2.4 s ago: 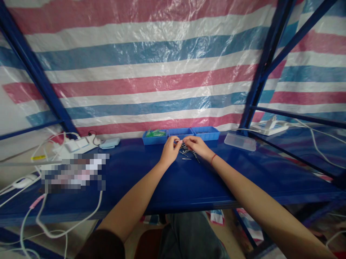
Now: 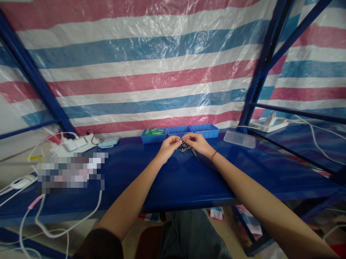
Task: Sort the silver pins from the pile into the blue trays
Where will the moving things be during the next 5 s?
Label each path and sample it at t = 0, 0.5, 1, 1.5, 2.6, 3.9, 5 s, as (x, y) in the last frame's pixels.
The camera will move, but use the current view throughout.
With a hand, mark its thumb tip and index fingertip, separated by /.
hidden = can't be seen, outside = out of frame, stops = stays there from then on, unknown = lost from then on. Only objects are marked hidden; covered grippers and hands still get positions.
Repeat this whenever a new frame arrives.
silver pin: (181, 140) (202, 131) hidden hidden hidden hidden hidden
left hand: (182, 141)/(181, 140) (187, 151)/(188, 147) (193, 157)/(195, 158) (181, 141)/(182, 142) (182, 141)/(182, 140) (184, 152)/(189, 150) (179, 140)/(180, 140)
right hand: (183, 140)/(182, 141) (202, 128)/(202, 131) (201, 130)/(199, 130) (184, 141)/(182, 140) (183, 139)/(183, 138) (196, 133)/(193, 132) (181, 143)/(181, 146)

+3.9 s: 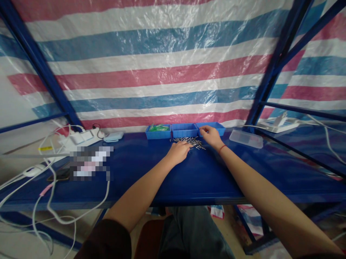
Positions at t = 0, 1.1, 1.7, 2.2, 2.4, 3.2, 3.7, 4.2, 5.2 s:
silver pin: hidden (185, 138) (186, 138) (187, 136) (202, 126) hidden hidden hidden hidden
left hand: (189, 149)/(194, 148) (184, 136)/(185, 136) (184, 136)/(186, 135) (184, 138)/(185, 135) (188, 143)/(187, 137) (189, 151)/(191, 152) (187, 151)/(188, 153) (184, 138)/(185, 140) (185, 139)/(184, 138)
right hand: (201, 130)/(199, 130) (186, 140)/(186, 142) (186, 142)/(186, 145) (189, 136)/(190, 138) (203, 125)/(203, 129) (210, 126)/(207, 132) (193, 133)/(193, 139) (186, 140)/(185, 139) (188, 136)/(187, 137)

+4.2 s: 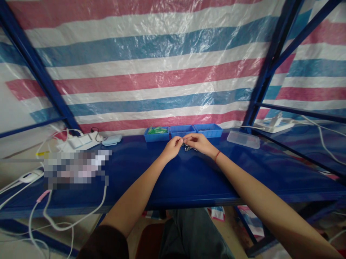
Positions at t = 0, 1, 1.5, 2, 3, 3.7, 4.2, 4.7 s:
silver pin: (183, 140) (183, 139) (182, 134) (205, 130) hidden hidden hidden hidden
left hand: (182, 140)/(183, 142) (183, 141)/(182, 140) (183, 138)/(180, 134) (185, 142)/(185, 141) (187, 150)/(187, 150) (186, 150)/(188, 150) (181, 143)/(184, 139) (183, 140)/(185, 140)
right hand: (184, 142)/(182, 141) (186, 138)/(185, 139) (186, 136)/(186, 139) (207, 130)/(207, 130) (193, 141)/(191, 143) (192, 142)/(190, 145) (187, 145)/(185, 145) (186, 143)/(184, 145)

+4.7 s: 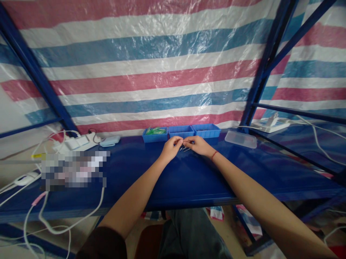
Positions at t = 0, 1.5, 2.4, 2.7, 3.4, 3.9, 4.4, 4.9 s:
pile of silver pins: (184, 148) (184, 148) (184, 148) (183, 145) (182, 144) (177, 147) (181, 149) (181, 149)
left hand: (182, 141)/(183, 141) (180, 140)/(182, 141) (181, 147)/(177, 141) (183, 148)/(177, 141) (185, 151)/(182, 142) (185, 152)/(183, 144) (175, 149)/(174, 145) (172, 144)/(173, 146)
right hand: (184, 144)/(182, 146) (184, 139)/(184, 139) (197, 134)/(195, 135) (195, 139)/(191, 138) (189, 142)/(184, 141) (185, 144)/(181, 142) (187, 143)/(184, 139) (187, 142)/(184, 139)

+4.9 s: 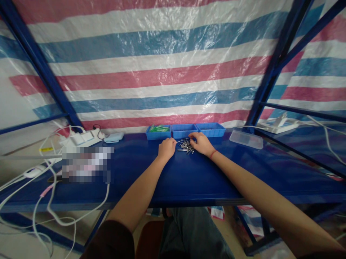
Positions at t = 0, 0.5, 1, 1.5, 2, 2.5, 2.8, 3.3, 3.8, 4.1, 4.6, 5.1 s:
silver pin: (178, 142) (184, 138) (184, 137) (184, 137) (184, 134) (219, 126) hidden hidden hidden hidden hidden hidden
left hand: (176, 142)/(177, 144) (183, 139)/(185, 141) (184, 139)/(185, 139) (182, 138)/(182, 137) (183, 136)/(181, 134) (185, 147)/(186, 146) (186, 151)/(186, 149) (181, 149)/(181, 151) (182, 150)/(182, 152) (182, 146)/(183, 148) (182, 138)/(183, 136) (183, 137)/(183, 138)
right hand: (191, 140)/(188, 137) (186, 137)/(185, 137) (185, 137)/(185, 137) (186, 137)/(185, 137) (189, 135)/(188, 137) (218, 126)/(217, 128) (210, 127)/(207, 129) (198, 134)/(195, 136) (195, 137)/(192, 139) (192, 139)/(190, 142) (186, 143)/(185, 146) (185, 143)/(184, 146)

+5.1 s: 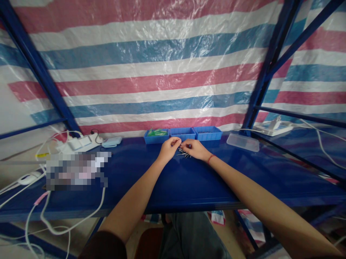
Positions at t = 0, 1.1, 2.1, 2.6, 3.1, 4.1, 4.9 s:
silver pin: (180, 145) (188, 133) hidden hidden hidden hidden hidden
silver pin: hidden hidden (181, 143) (182, 142) (181, 142) (181, 140) (206, 132)
left hand: (180, 141)/(181, 141) (178, 144)/(179, 142) (179, 144)/(182, 142) (181, 142)/(181, 141) (180, 142)/(181, 141) (180, 142)/(181, 143) (188, 157)/(185, 155)
right hand: (182, 147)/(182, 150) (193, 134)/(191, 135) (185, 146)/(184, 149) (182, 145)/(183, 151) (183, 145)/(181, 147) (184, 141)/(182, 141) (207, 133)/(205, 130)

